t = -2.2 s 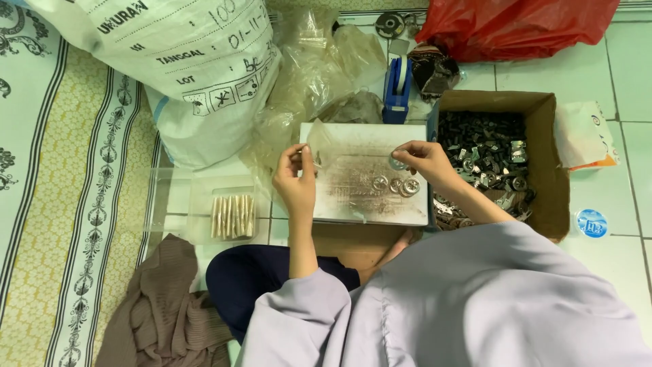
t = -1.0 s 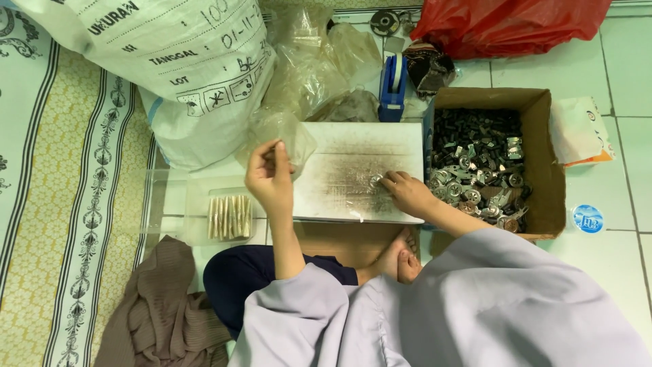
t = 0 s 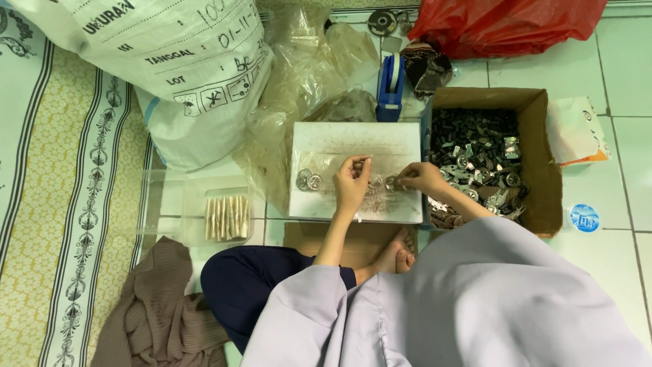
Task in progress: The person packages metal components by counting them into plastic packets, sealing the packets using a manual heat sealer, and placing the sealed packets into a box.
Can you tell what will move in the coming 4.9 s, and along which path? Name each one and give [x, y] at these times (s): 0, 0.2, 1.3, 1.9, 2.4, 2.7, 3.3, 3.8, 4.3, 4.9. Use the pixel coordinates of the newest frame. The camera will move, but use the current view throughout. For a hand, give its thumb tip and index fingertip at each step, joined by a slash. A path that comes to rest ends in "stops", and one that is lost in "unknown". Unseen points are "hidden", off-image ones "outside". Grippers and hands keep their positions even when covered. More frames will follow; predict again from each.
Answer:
clear plastic packet: [328, 175] [328, 176] [348, 153] [327, 149] [353, 165] [348, 175] [349, 166] [334, 154] [337, 157] [338, 172]
round metal disc: [403, 182] [409, 156] [388, 146] hidden hidden hidden hidden hidden hidden hidden
round metal disc: [391, 183] [391, 183] [391, 183] [397, 187] [401, 189] [403, 190] [381, 153] hidden hidden hidden
round metal disc: [375, 186] [375, 186] [375, 186] [375, 186] [375, 186] [375, 186] [375, 186] [375, 186] [387, 185] [400, 158]
left hand: [369, 162]/[369, 161] [364, 159]/[364, 159] [343, 150]/[343, 148] [305, 149]/[306, 147] [338, 152]/[338, 151] [349, 158]/[349, 157] [350, 156]/[350, 154] [309, 150]/[310, 148] [322, 151]/[323, 149] [368, 163]/[368, 162]
right hand: [398, 183]/[401, 178] [413, 152]/[415, 147] [391, 149]/[388, 127] [392, 194]/[364, 171] [391, 188]/[381, 182] [401, 191]/[400, 172] [365, 153]/[369, 146] [379, 156]/[373, 145] [391, 194]/[383, 184] [414, 157]/[408, 154]

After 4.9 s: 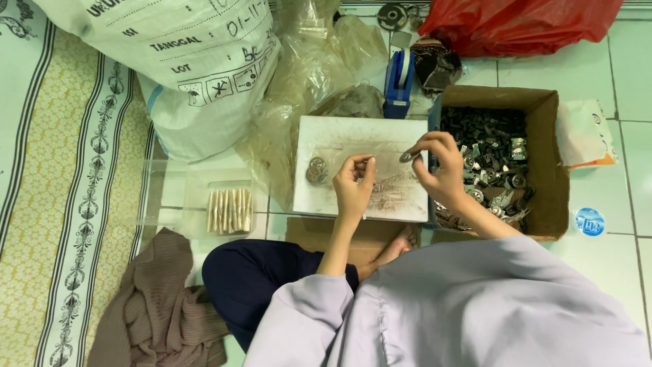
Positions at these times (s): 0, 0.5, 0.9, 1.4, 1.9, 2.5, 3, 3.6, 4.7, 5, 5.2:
clear plastic packet: [341, 168] [362, 168] [367, 174] [354, 126] [367, 129] [357, 120] [354, 144] [382, 140] [386, 139] [382, 141] [380, 143]
left hand: [372, 160]/[371, 158] [352, 156]/[353, 153] [357, 153]/[360, 151] [326, 132]/[324, 107] [349, 132]/[348, 128] [332, 111]/[332, 112] [335, 124]/[337, 122] [355, 131]/[361, 121] [366, 138]/[364, 111] [364, 135]/[363, 123] [361, 137]/[361, 128]
right hand: [418, 155]/[413, 152] [405, 157]/[388, 139] [373, 169]/[363, 146] [387, 116]/[373, 121] [400, 116]/[382, 118] [387, 109]/[376, 106] [378, 124]/[376, 116] [416, 120]/[411, 116] [406, 133]/[410, 113] [402, 134]/[406, 115] [402, 133]/[403, 123]

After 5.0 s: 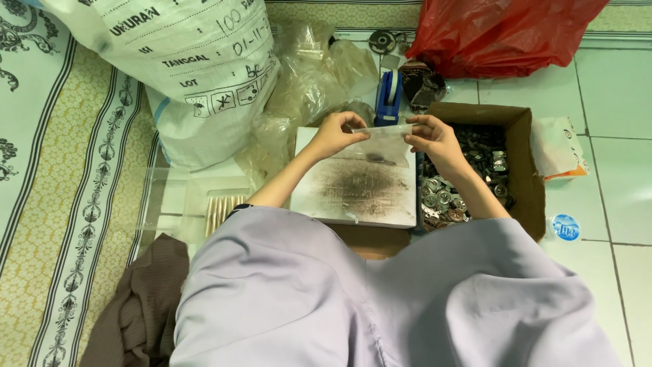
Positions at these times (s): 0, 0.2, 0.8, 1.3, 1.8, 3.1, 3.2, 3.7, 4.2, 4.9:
clear plastic packet: [385, 145] [383, 147] [377, 148] [371, 159] [364, 162] [363, 166] [361, 167] [358, 169] [359, 168] [348, 158]
left hand: [368, 139]/[367, 128] [365, 142]/[365, 133] [370, 138]/[370, 128] [363, 149]/[367, 140] [343, 151]/[353, 150] [356, 154]/[361, 147] [355, 153]/[359, 146] [336, 162]/[347, 157] [349, 164]/[351, 161] [349, 154]/[347, 128]
right hand: [404, 138]/[407, 121] [403, 138]/[404, 129] [397, 144]/[398, 130] [395, 146]/[393, 140] [392, 149]/[387, 148] [395, 150]/[381, 149] [385, 155]/[379, 148] [382, 155]/[373, 154] [378, 157]/[370, 153] [359, 151]/[351, 145]

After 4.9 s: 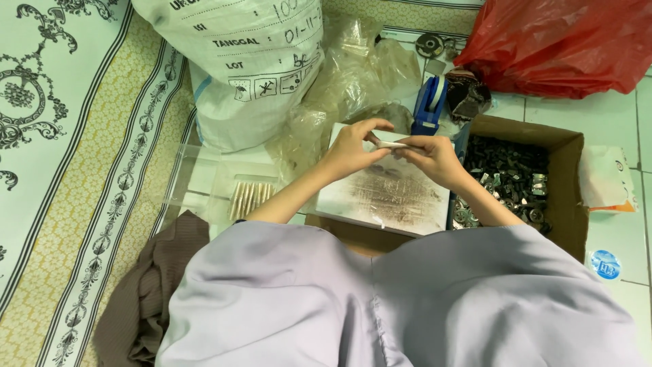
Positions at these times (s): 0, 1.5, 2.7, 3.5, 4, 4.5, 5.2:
clear plastic packet: [388, 157] [383, 152] [383, 172] [380, 157] [387, 163] [387, 171] [392, 172]
left hand: [390, 152]/[393, 127] [374, 142]/[380, 130] [372, 175]/[368, 172] [374, 193]/[367, 169] stops
right hand: [400, 151]/[393, 144] [396, 145]/[388, 133] [404, 156]/[400, 160] [350, 182]/[342, 162] [356, 195]/[353, 166] [400, 159]/[402, 139] [355, 193]/[348, 172]

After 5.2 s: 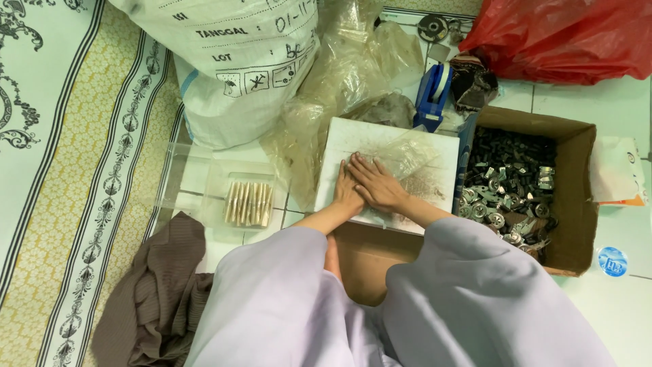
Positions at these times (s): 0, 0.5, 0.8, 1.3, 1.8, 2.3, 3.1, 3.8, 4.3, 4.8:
clear plastic packet: [392, 163] [383, 168] [386, 167] [386, 164] [365, 171] [367, 169] [382, 169] [379, 172] [381, 172] [384, 174]
left hand: [371, 188]/[368, 165] [372, 184]/[363, 159] [372, 184]/[363, 159] [372, 184]/[362, 158] [377, 144]/[378, 134] [358, 147]/[362, 139] [358, 144]/[360, 148] [365, 153]/[358, 147] [365, 153]/[363, 146] [363, 159]/[368, 163]
right hand: [354, 186]/[346, 165] [392, 156]/[395, 132] [405, 146]/[413, 125] [413, 144]/[416, 137] [384, 150]/[384, 140] [386, 161]/[388, 154] [421, 148]/[411, 152] [409, 157]/[406, 151] [414, 154]/[413, 148] [420, 152]/[411, 155]

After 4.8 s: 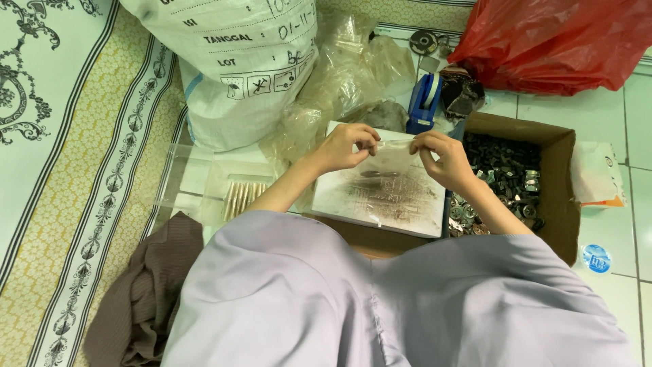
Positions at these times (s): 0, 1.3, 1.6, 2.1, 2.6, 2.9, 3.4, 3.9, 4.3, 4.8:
clear plastic packet: [387, 165] [385, 160] [382, 162] [389, 159] [388, 149] [386, 159] [380, 152] [389, 144] stops
left hand: [367, 151]/[372, 154] [368, 149]/[369, 148] [378, 155]/[372, 148] [381, 149]/[389, 137] [382, 141]/[382, 128] [390, 146]/[397, 141] [391, 144]/[397, 131] [393, 143]/[397, 115] [378, 126]/[395, 136] [383, 128]/[391, 124]
right hand: [420, 144]/[412, 147] [413, 149]/[407, 148] [414, 147]/[407, 148] [402, 154]/[406, 147] [405, 142]/[407, 136] [406, 142]/[407, 133] [412, 138]/[404, 141] [405, 140]/[400, 128] [414, 134]/[401, 128] [403, 146]/[400, 113]

